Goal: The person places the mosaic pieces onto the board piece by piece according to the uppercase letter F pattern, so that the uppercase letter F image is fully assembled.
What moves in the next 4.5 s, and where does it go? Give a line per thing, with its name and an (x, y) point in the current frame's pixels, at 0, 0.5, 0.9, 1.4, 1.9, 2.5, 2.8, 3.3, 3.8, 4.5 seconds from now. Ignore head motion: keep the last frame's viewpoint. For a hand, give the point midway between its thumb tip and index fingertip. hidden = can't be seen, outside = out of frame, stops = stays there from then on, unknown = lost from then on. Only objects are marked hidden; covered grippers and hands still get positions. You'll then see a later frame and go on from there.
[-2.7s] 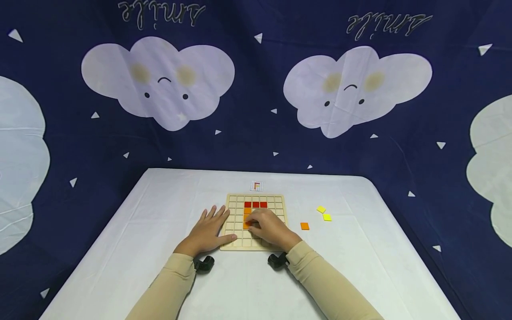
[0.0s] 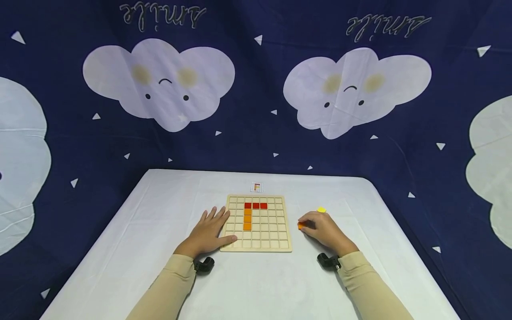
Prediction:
orange square mosaic tile: (301, 226) (297, 223) (289, 219) (272, 221) (255, 229) (247, 233) stops
right hand: (301, 226) (297, 222) (287, 219) (271, 220) (253, 229) (245, 235) stops

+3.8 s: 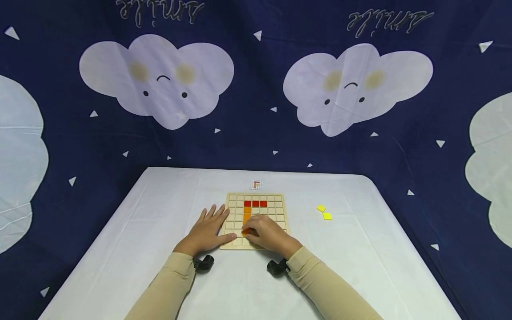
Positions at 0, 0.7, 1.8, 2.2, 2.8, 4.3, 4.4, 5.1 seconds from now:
yellow square mosaic tile: (321, 208) (321, 208) (321, 208) (321, 208) (321, 208) (285, 210) (282, 211) (270, 212)
right hand: (244, 234) (244, 234) (318, 203) (322, 208) (324, 208) (286, 209) (283, 210) (270, 212)

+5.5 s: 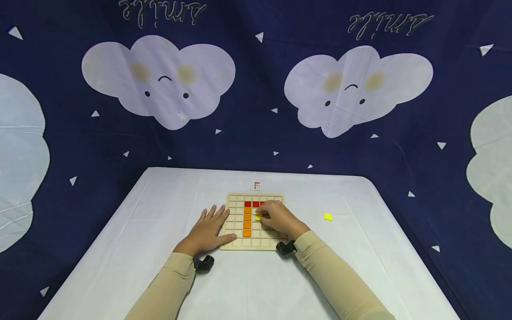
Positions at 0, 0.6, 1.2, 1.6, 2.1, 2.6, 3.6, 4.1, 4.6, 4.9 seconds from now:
yellow square mosaic tile: (328, 217) (328, 217) (328, 217) (328, 217) (328, 217) (328, 217) (323, 217) (313, 217) (292, 216) (278, 218)
right hand: (259, 216) (256, 217) (262, 216) (289, 213) (323, 216) (330, 218) (326, 217) (315, 218) (292, 217) (279, 218)

